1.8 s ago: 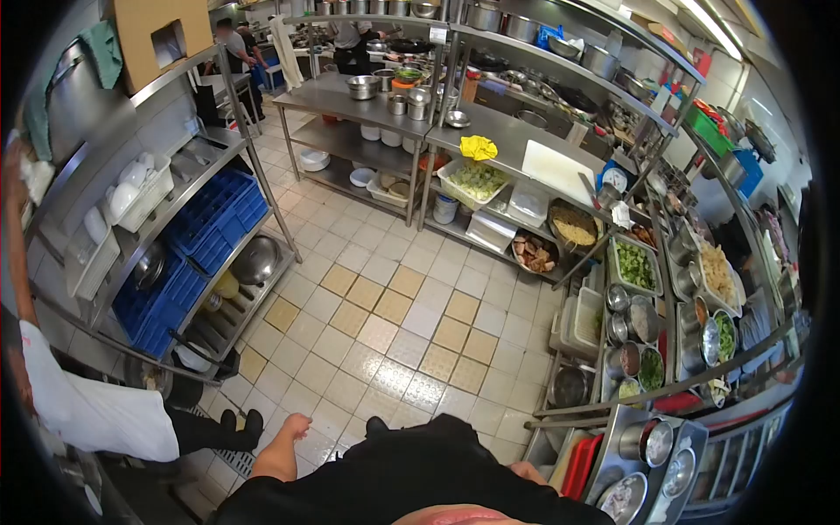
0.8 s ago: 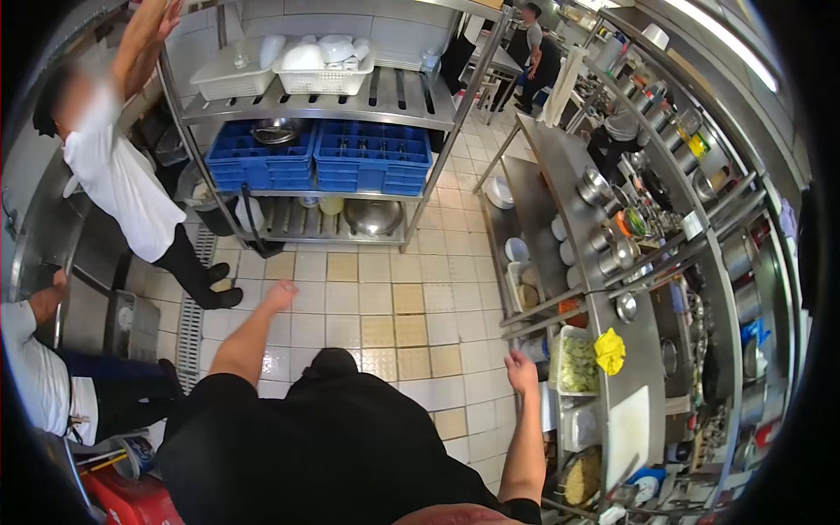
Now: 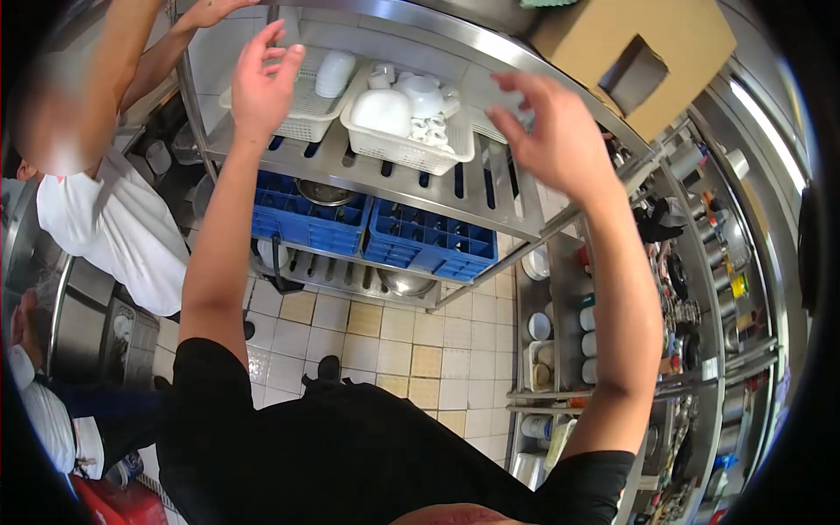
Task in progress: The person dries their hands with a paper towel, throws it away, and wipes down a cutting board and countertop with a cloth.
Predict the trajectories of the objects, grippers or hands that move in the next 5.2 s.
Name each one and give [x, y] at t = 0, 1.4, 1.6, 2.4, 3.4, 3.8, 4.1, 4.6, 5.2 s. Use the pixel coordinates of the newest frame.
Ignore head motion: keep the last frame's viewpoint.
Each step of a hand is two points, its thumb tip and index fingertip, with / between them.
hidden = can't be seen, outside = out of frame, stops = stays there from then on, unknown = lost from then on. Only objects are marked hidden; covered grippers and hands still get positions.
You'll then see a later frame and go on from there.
white paper towel: hidden hidden [425, 88] [658, 406] [642, 383] [621, 356] [610, 360] [688, 387] [671, 400]

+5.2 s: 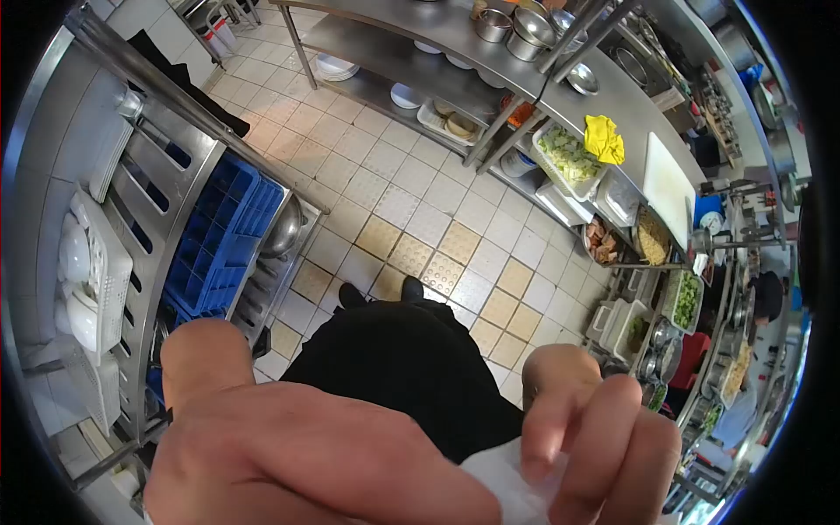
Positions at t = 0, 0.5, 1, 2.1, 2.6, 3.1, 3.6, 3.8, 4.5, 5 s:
white paper towel: [512, 483] [632, 397] [699, 215] outside outside outside outside outside outside outside

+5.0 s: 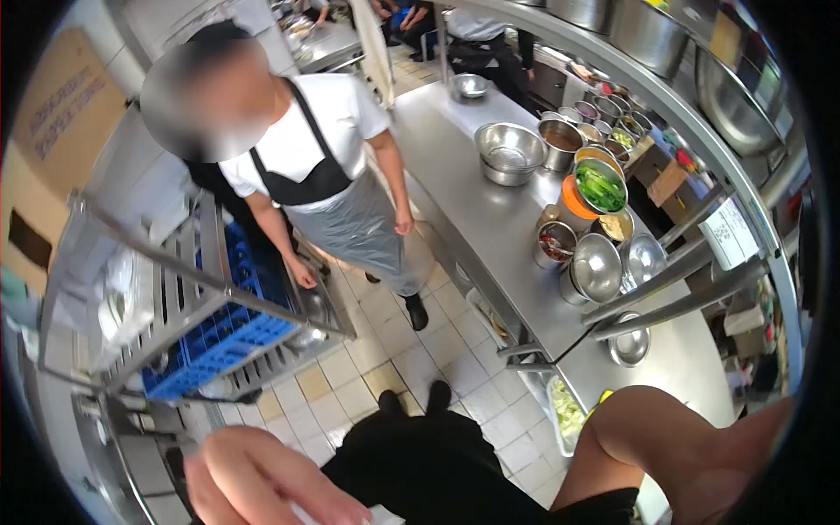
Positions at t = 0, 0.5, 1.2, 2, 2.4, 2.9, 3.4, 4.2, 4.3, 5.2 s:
white paper towel: [367, 516] outside outside outside [387, 429] [215, 237] [224, 134] [286, 80] [292, 74] [228, 137]

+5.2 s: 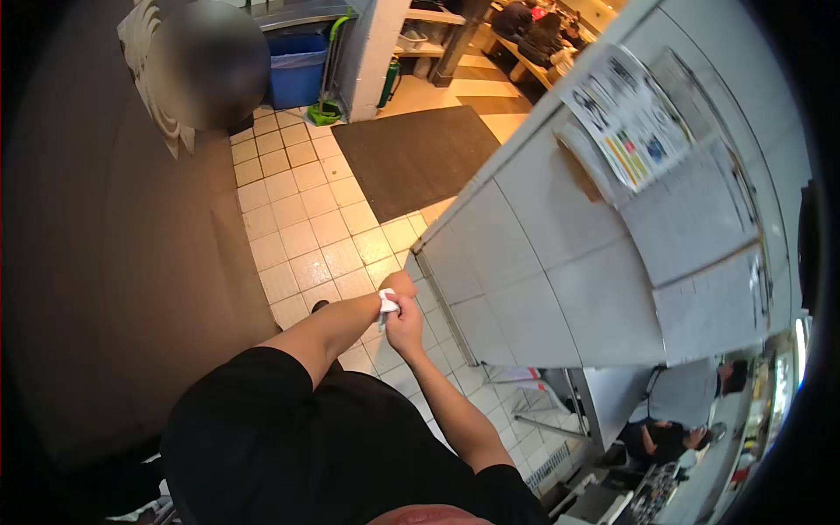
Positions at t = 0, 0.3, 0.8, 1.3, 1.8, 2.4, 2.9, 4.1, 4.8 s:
white paper towel: [387, 304] [335, 235] [368, 157] [269, 149] [252, 116] hidden hidden hidden hidden
left hand: [413, 292]/[406, 284] [368, 217]/[365, 226] [377, 152]/[380, 156] [270, 151]/[270, 153] [252, 114]/[252, 116] [242, 85]/[243, 88] [278, 122]/[277, 126] [375, 165]/[374, 168] [449, 288]/[448, 283]
right hand: [391, 306]/[387, 296] [342, 227]/[339, 218] [367, 160]/[373, 156] [393, 150]/[398, 150] [359, 175]/[360, 180] [360, 152]/[367, 160] [339, 173]/[344, 181] [317, 295]/[313, 295] [289, 351]/[285, 345]

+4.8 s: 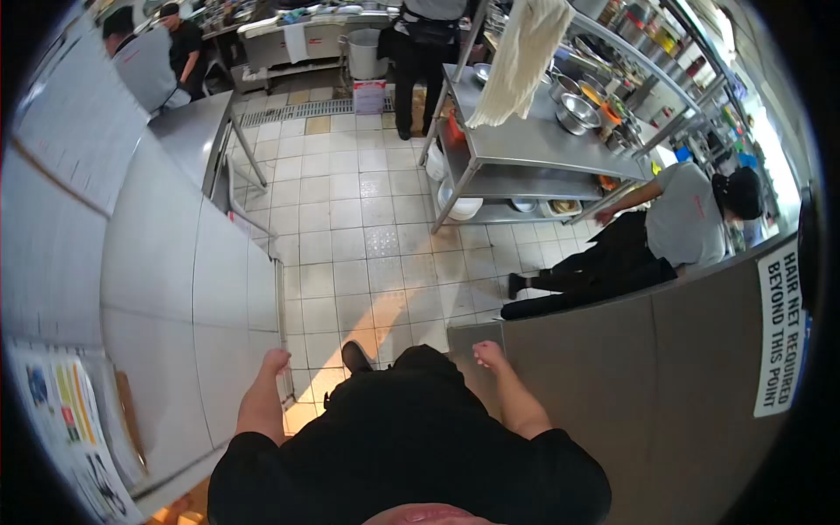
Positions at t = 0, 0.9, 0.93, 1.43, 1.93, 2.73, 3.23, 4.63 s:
small steel bowl: [483, 72] [483, 72] [483, 72] [483, 72] [475, 79] [565, 112] [557, 105] [557, 105]
left hand: [289, 356]/[288, 362] [459, 196]/[457, 202] [470, 188]/[468, 194] [514, 97]/[514, 108] [476, 84]/[472, 90] [553, 107]/[548, 108] [530, 103]/[524, 111] [638, 221]/[632, 216]
right hand: [471, 346]/[472, 352] [501, 262]/[499, 268] [503, 267]/[501, 273] [523, 279]/[519, 281] [546, 287]/[543, 292] [603, 255]/[600, 259] [629, 258]/[626, 264] [663, 185]/[663, 181]

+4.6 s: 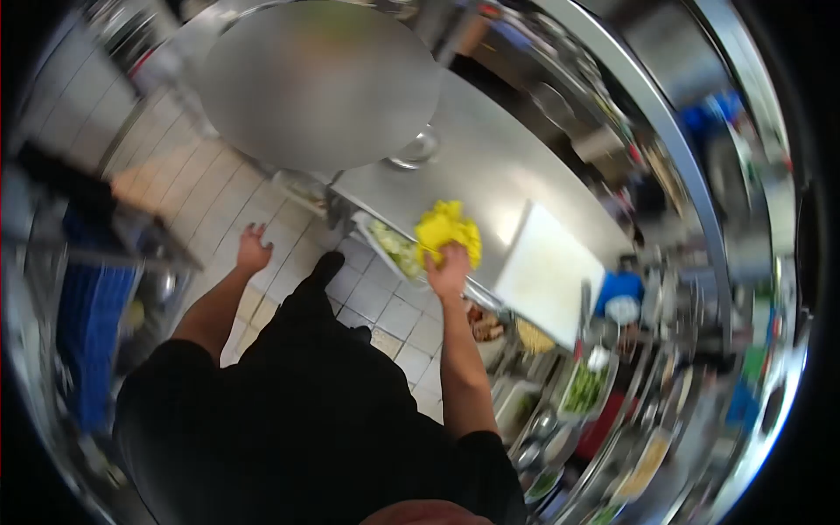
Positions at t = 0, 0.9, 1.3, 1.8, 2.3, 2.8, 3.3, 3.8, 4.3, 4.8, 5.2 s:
yellow cloth: [448, 234] [430, 210] [431, 207] [430, 205] [428, 206] [426, 204] [455, 180] [489, 283] [568, 285] [559, 292] [559, 292]
white square plate: hidden hidden hidden hidden hidden [285, 181] [268, 271] [461, 205] [501, 226] stops
left hand: [267, 244]/[259, 225] [278, 225]/[279, 231] [324, 159]/[320, 157] [327, 158]/[324, 156] [328, 156]/[326, 154] [288, 187]/[288, 184] [247, 280]/[251, 274] [436, 211]/[431, 203] [473, 227]/[469, 224] [463, 225]/[464, 215] [464, 225]/[465, 214]
right hand: [428, 255]/[442, 249] [412, 207]/[431, 199] [416, 214]/[438, 205] [415, 215]/[438, 208] [416, 217]/[436, 207] [413, 224]/[427, 200] [440, 189]/[452, 176] [490, 277]/[491, 272] [560, 290]/[572, 288] [545, 288]/[557, 282] [545, 288]/[557, 282]

